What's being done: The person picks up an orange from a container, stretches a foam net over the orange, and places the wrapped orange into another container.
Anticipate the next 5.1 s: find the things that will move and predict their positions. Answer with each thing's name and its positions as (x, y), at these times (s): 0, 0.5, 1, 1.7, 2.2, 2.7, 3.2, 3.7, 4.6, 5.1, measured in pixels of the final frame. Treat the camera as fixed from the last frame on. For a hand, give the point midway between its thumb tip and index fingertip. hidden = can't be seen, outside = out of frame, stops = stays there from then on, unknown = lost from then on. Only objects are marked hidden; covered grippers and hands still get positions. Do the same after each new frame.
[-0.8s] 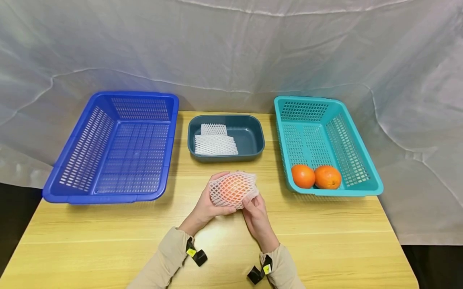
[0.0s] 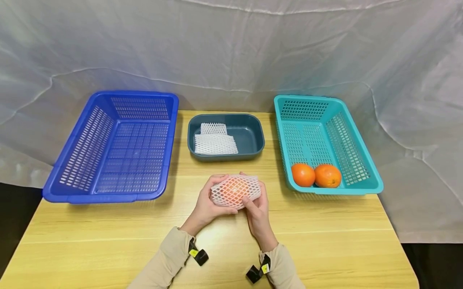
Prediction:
orange in white foam net: (235, 191) (236, 190) (239, 189) (237, 189) (237, 190) (236, 184) (237, 186) (227, 189) (223, 191) (217, 198)
left hand: (233, 194) (231, 192) (224, 181) (226, 190) (226, 185) (227, 182) (229, 187) (229, 184) (226, 182) (217, 186)

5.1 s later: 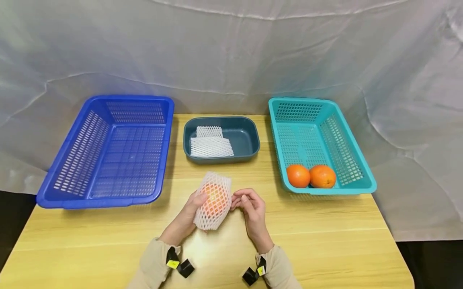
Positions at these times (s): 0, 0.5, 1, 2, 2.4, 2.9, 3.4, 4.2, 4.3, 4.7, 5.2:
orange in white foam net: (213, 201) (186, 196) (165, 177) (141, 109) (148, 118) (150, 129) stops
left hand: (214, 189) (185, 184) (174, 174) (141, 113) (148, 118) (149, 129) (146, 130) (150, 132) (150, 131) (145, 128) (150, 130)
right hand: (240, 196) (231, 197) (228, 199) stops

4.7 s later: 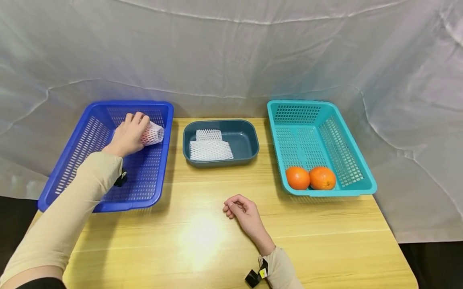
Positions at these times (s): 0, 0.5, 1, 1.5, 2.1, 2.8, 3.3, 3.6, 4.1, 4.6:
left hand: (145, 132) (150, 134) (147, 135) (148, 131) (133, 130) (156, 184) (216, 207) (229, 208) (231, 209) (233, 211)
right hand: (228, 204) (228, 204) (228, 204) (228, 204) (228, 204) (229, 203) (233, 204) (238, 207) (290, 172) (290, 169)

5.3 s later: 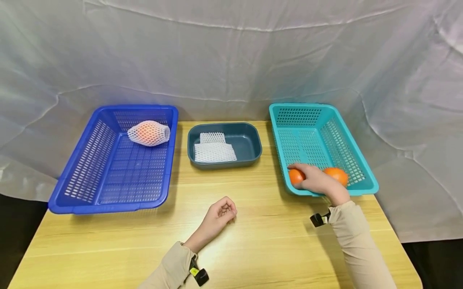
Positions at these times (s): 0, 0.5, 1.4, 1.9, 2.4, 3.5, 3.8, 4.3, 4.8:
orange: (298, 177) (301, 171) (283, 164) (246, 183) (228, 201) stops
left hand: (237, 211) (238, 212) (235, 205) (232, 193) (233, 198) (235, 201) stops
right hand: (291, 176) (295, 169) (278, 167) (241, 188) (229, 202) (228, 203) (227, 203) (227, 204) (237, 202)

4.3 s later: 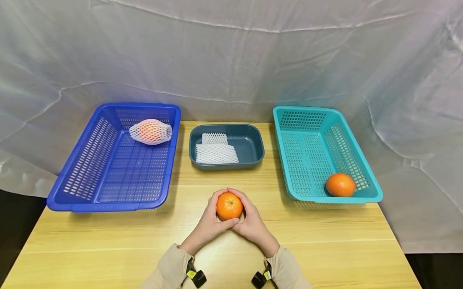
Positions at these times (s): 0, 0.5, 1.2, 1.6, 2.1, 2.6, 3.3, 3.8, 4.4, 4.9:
white foam net: (216, 154) (216, 154) (216, 154) (216, 154) (216, 154) (217, 154) (217, 147) (221, 147) (225, 160) (222, 177)
left hand: (234, 204) (235, 205) (236, 204) (227, 187) (217, 160) (217, 160) (218, 156) (215, 154) (218, 162) (201, 166)
right hand: (228, 206) (238, 205) (240, 187) (240, 168) (235, 149) (230, 153) (236, 147) (243, 145) (245, 165) (244, 189)

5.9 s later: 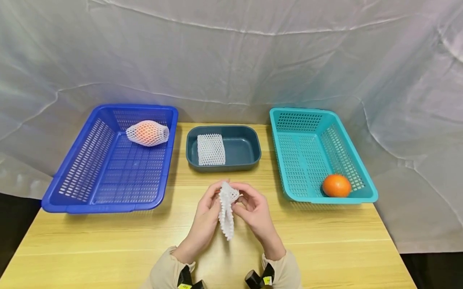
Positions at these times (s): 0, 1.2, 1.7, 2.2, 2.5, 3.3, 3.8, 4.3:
white foam net: (227, 209) (233, 215) (235, 209) (229, 210) (226, 210) (221, 202) stops
left hand: (229, 188) (227, 195) (222, 194) (220, 189) (218, 187) (212, 186) stops
right hand: (231, 196) (241, 194) (240, 192) (238, 192) stops

